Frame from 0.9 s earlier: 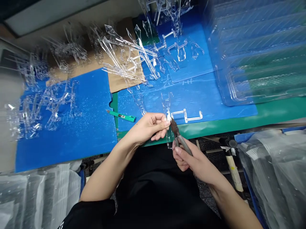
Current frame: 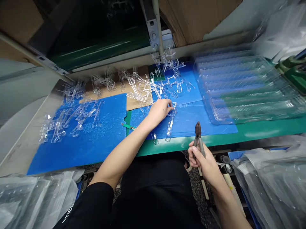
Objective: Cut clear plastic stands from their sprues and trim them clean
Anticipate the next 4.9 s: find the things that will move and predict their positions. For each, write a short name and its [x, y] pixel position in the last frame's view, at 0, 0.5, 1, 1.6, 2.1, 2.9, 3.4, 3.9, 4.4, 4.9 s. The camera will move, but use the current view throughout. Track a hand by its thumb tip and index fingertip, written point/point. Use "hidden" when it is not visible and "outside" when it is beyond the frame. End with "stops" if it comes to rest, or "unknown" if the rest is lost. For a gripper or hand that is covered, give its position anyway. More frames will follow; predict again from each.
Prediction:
grey-handled cutting pliers: [199, 140] [195, 111] [192, 113] stops
green utility knife: [129, 127] [129, 127] [129, 127] [122, 128] [120, 162] [125, 164] [121, 162] [118, 171] [113, 177] [115, 177]
clear plastic stand: [171, 124] [171, 124] [137, 141] [108, 161] [101, 171] [103, 175] [106, 172] [109, 175] [109, 178] [110, 178]
left hand: [173, 109]/[172, 108] [81, 106]/[90, 106] [88, 137]/[90, 127] [96, 164]/[108, 154] [99, 175]/[106, 168] [101, 177]/[106, 174] [101, 174]/[109, 176] [95, 176]/[106, 180] [96, 178]/[107, 183] [97, 178]/[108, 184]
right hand: [193, 145]/[189, 146] [173, 113]/[183, 108] [123, 136]/[133, 140] [120, 129]/[121, 128] [115, 166]/[110, 162] [121, 165]/[120, 159] [104, 172]/[104, 170] [115, 176]/[109, 167] [113, 179]/[104, 169] [115, 181]/[104, 171]

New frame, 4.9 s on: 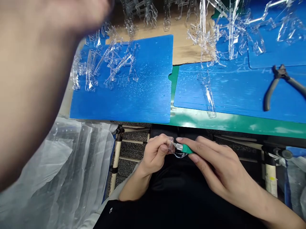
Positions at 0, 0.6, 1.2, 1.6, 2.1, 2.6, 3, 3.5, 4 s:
green utility knife: [187, 149] [214, 130] [300, 141] outside outside outside outside [304, 133] outside
clear plastic stand: [173, 147] [186, 144] [219, 121] [264, 129] [244, 134] [235, 132] [237, 133] [234, 135] [237, 157]
left hand: [166, 146]/[172, 153] [180, 142]/[185, 148] [211, 111]/[200, 101] [249, 139]/[272, 119] [255, 143]/[261, 145] [253, 142]/[246, 141] [257, 144]/[245, 144] [252, 146]/[244, 147] [289, 201]/[247, 174]
right hand: [191, 155]/[177, 140] [206, 136]/[198, 123] [249, 134]/[241, 137] outside [271, 152]/[279, 137] [276, 164]/[265, 147] [271, 165]/[262, 149] [272, 135]/[262, 128] [274, 134]/[269, 128]

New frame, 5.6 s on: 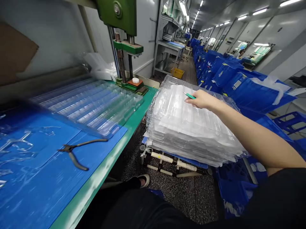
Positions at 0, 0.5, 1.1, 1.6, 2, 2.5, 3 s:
green utility knife: [191, 97] [76, 215] outside outside outside hidden hidden
right hand: [185, 101]/[188, 105] outside unknown

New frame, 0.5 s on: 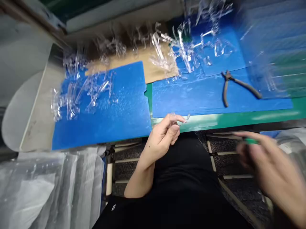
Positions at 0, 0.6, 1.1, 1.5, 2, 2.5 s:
green utility knife: [250, 141] [175, 145] [179, 137] [185, 137] [170, 149] [173, 152]
clear plastic stand: [176, 123] [148, 145] [152, 145] [156, 147] [156, 148] [158, 152]
left hand: [176, 126]/[184, 123] [151, 147]/[157, 144] [155, 149]/[160, 147] [158, 151]/[165, 151] [151, 149]/[163, 155] [155, 153]/[163, 159]
right hand: [227, 139]/[218, 131] [178, 148]/[169, 141] [181, 138]/[176, 133] [169, 140]/[168, 136] [173, 152]/[162, 144] [177, 158]/[165, 149]

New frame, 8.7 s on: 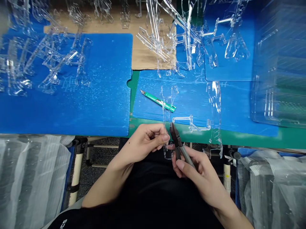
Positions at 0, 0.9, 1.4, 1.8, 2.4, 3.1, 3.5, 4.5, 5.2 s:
grey-handled cutting pliers: [180, 148] [197, 140] [192, 140] [264, 189] [217, 159] [186, 154] [188, 153] [222, 149] [225, 117]
clear plastic stand: [168, 123] [187, 114] [116, 97] [114, 95] stops
clear plastic stand: [215, 118] [222, 116] [220, 113] [220, 113] [216, 100] [174, 128] [178, 129] [202, 106] [196, 109]
clear plastic sprue: [191, 123] [201, 112] [205, 111] [205, 111] [233, 111] [196, 131] [200, 133] [233, 107] [210, 89]
left hand: [176, 138]/[163, 145] [203, 127]/[179, 134] [122, 105]/[111, 113] [211, 103]/[212, 97] [234, 105]/[216, 110] [181, 131]/[171, 135] [185, 130]/[174, 135] [207, 106]/[199, 105] [189, 91]/[194, 97]
right hand: [174, 157]/[172, 163] [191, 142]/[183, 141] [189, 145]/[179, 138] [252, 197]/[233, 170] [215, 170]/[201, 155] [181, 163]/[176, 162] [185, 164]/[175, 157] [224, 152]/[209, 149] unknown

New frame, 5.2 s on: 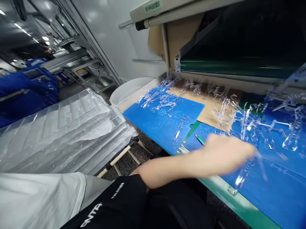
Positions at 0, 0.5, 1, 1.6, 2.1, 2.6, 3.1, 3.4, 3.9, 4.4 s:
grey-handled cutting pliers: [280, 205] [287, 184] [301, 190] [299, 191] stops
green utility knife: [200, 140] [200, 140] [200, 140] [199, 142] [204, 182] [199, 180] [209, 177] [208, 180] [208, 183] [212, 186]
clear plastic stand: [242, 175] [242, 175] [215, 167] [180, 158] [184, 151] [183, 149] [176, 145] [184, 160] [185, 161] [188, 165]
left hand: [242, 154]/[245, 161] [176, 114]/[172, 113] [248, 170]/[247, 170] [186, 146]/[190, 152] [185, 133]/[193, 136] [182, 133]/[191, 134] [178, 146]/[184, 147] [188, 165]/[196, 166] [189, 166]/[197, 169] [190, 167]/[196, 172]

